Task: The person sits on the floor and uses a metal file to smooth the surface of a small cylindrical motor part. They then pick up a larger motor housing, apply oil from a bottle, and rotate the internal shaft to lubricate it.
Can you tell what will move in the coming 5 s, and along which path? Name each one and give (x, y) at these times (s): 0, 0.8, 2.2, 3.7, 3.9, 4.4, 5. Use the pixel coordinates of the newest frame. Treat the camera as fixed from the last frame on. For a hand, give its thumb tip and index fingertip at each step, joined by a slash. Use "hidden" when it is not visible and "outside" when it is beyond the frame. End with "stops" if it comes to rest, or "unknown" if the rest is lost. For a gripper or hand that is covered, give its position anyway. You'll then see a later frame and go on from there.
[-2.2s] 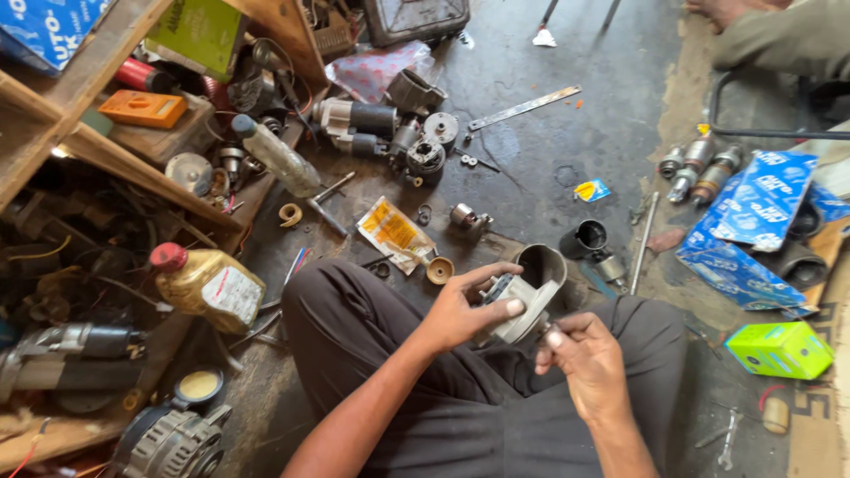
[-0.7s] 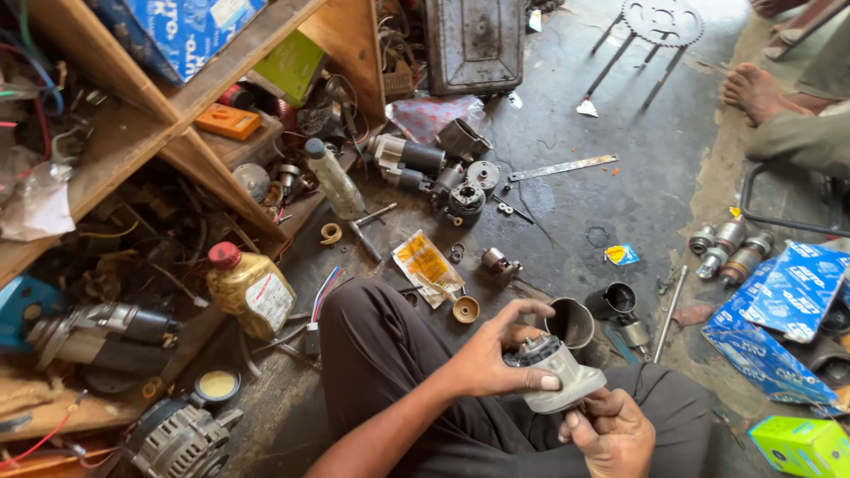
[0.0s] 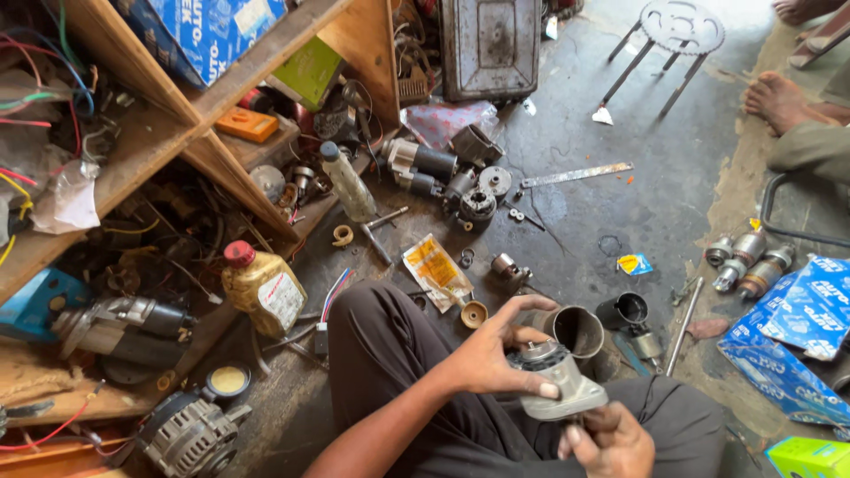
grey metal motor housing with pinion shaft: (558, 381) (557, 377) (454, 180) (455, 191) (452, 194) (459, 224) (446, 182)
small amber oil bottle with black cap: hidden hidden hidden hidden hidden outside (580, 186)
left hand: (547, 395)/(551, 310) (552, 390)/(554, 310) (474, 181)/(442, 158) (438, 188)/(433, 183) (430, 188)/(432, 187) (442, 215)/(444, 211) (452, 185)/(433, 170)
right hand: (577, 426)/(592, 430) (575, 421)/(584, 414) (463, 110)/(460, 102) (467, 2)/outside outside (458, 11)/outside (609, 185)/(614, 166)

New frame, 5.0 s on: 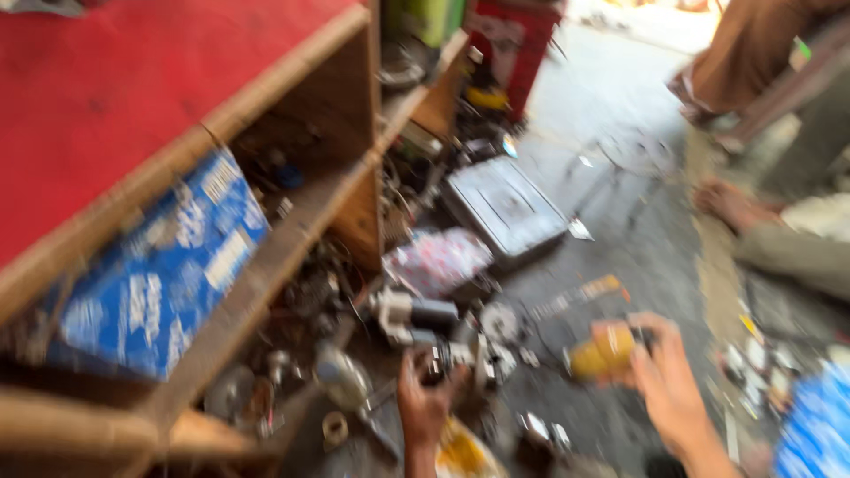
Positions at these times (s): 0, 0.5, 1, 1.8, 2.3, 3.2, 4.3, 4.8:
grey metal motor housing with pinion shaft: (452, 362) outside outside outside outside outside outside outside
small amber oil bottle with black cap: (604, 353) outside outside outside outside outside outside outside
left hand: (462, 369)/(433, 347) outside/(629, 477) outside outside outside outside outside outside
right hand: (639, 355)/(634, 327) outside outside outside outside outside outside outside

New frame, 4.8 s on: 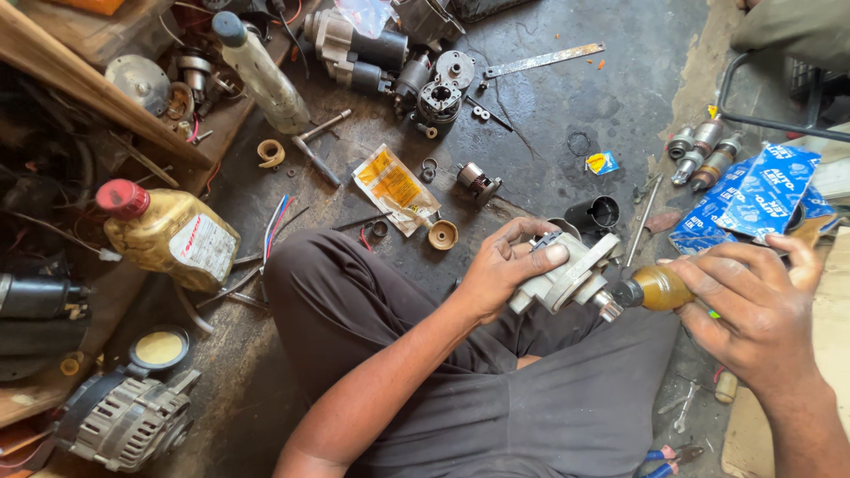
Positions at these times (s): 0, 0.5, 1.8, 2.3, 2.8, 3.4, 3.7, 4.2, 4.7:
grey metal motor housing with pinion shaft: (568, 272) (542, 264) (557, 306) (557, 312) (556, 316) (563, 318) (561, 318) stops
small amber oil bottle with black cap: (656, 287) (671, 219) (658, 222) stops
left hand: (553, 254)/(555, 233) (529, 241)/(537, 230) (549, 287)/(552, 262) (552, 298)/(554, 266) (556, 304)/(559, 268) (557, 308)/(560, 268) (559, 310)/(558, 269) (556, 310)/(558, 265) (556, 305)/(560, 263)
right hand: (682, 301)/(677, 266) (634, 208)/(653, 203) (587, 357)/(610, 345) (589, 364)/(608, 352) (577, 362)/(596, 357) (582, 371)/(605, 363) (577, 367)/(599, 358) (579, 373)/(598, 362) (577, 366)/(599, 357)

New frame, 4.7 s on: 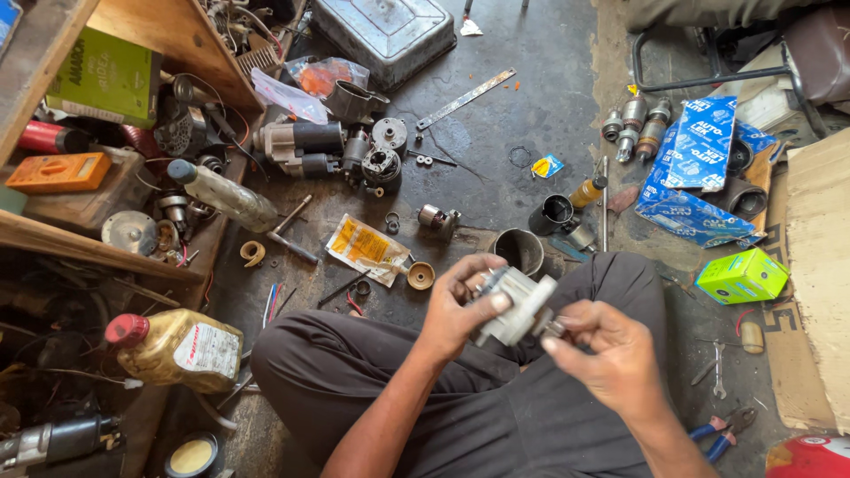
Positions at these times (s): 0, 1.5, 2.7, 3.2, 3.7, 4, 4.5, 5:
grey metal motor housing with pinion shaft: (513, 307) (511, 304) (505, 295) (497, 290) stops
left hand: (503, 300)/(502, 263) (500, 296)/(496, 262) (492, 286)/(490, 258) (483, 279)/(479, 254) (480, 277)/(477, 253) (481, 278)/(478, 253) (479, 283)/(475, 253) (478, 284)/(477, 253)
right hand: (549, 348)/(564, 333) (554, 338)/(574, 317) (541, 328)/(556, 308) (535, 311)/(545, 306) (538, 310)/(545, 299) (531, 318)/(540, 296) stops

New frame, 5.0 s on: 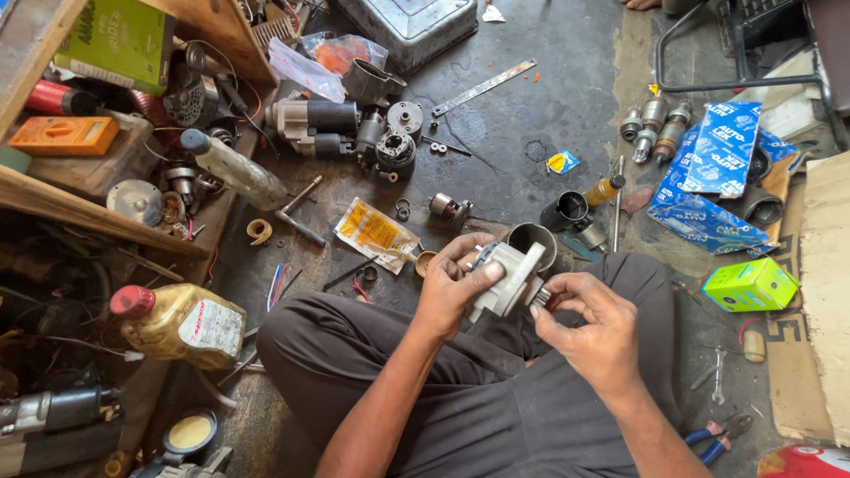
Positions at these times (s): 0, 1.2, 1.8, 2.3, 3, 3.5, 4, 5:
grey metal motor housing with pinion shaft: (506, 279) (514, 279) (514, 279) (514, 279) (516, 281) (521, 283) (523, 285) (524, 291)
left hand: (493, 268)/(492, 237) (502, 267)/(501, 241) (501, 265)/(500, 240) (501, 268)/(493, 234) (508, 269)/(499, 235) (510, 268)/(503, 236) (515, 273)/(501, 233) (514, 278)/(501, 236)
right hand: (542, 309)/(551, 288) (549, 310)/(571, 287) (560, 310)/(595, 271) (565, 306)/(598, 277) (571, 296)/(602, 264) (556, 313)/(587, 273) (557, 319)/(570, 301) (558, 324)/(572, 305)

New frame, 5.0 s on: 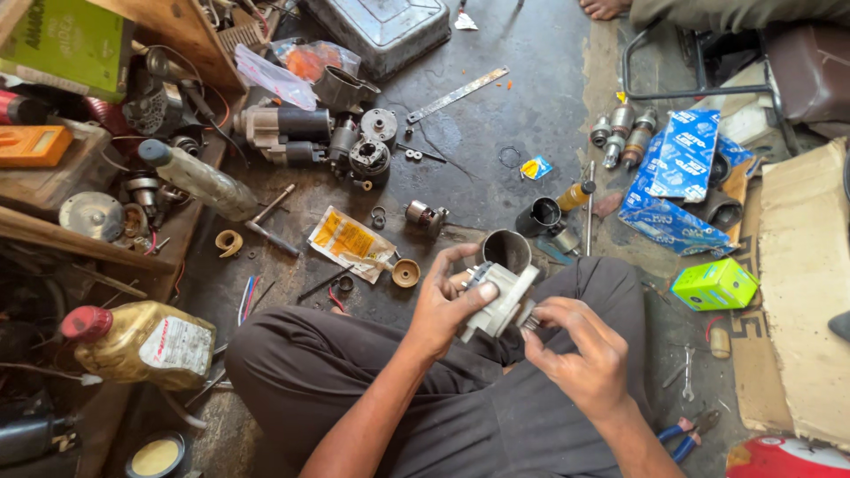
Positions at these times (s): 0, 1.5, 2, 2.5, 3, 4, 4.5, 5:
grey metal motor housing with pinion shaft: (498, 300) (484, 270) (484, 276) (486, 275) (492, 275) (486, 279) (495, 323) (502, 336)
small amber oil bottle with black cap: (575, 195) (540, 219) (532, 239) (536, 241) (538, 230) (582, 205) (575, 213) (575, 213)
left hand: (488, 288)/(474, 246) (457, 247)/(470, 249) (463, 249)/(480, 262) (464, 250)/(479, 259) (464, 247)/(490, 260) (454, 259)/(490, 268) (465, 305)/(503, 311) (478, 315)/(509, 319)
right hand: (532, 333)/(545, 313) (572, 215)/(536, 188) (574, 232)/(531, 206) (573, 233)/(536, 211) (564, 229)/(540, 203) (562, 212)/(579, 203) (563, 303)/(565, 278) (532, 351)/(524, 317)

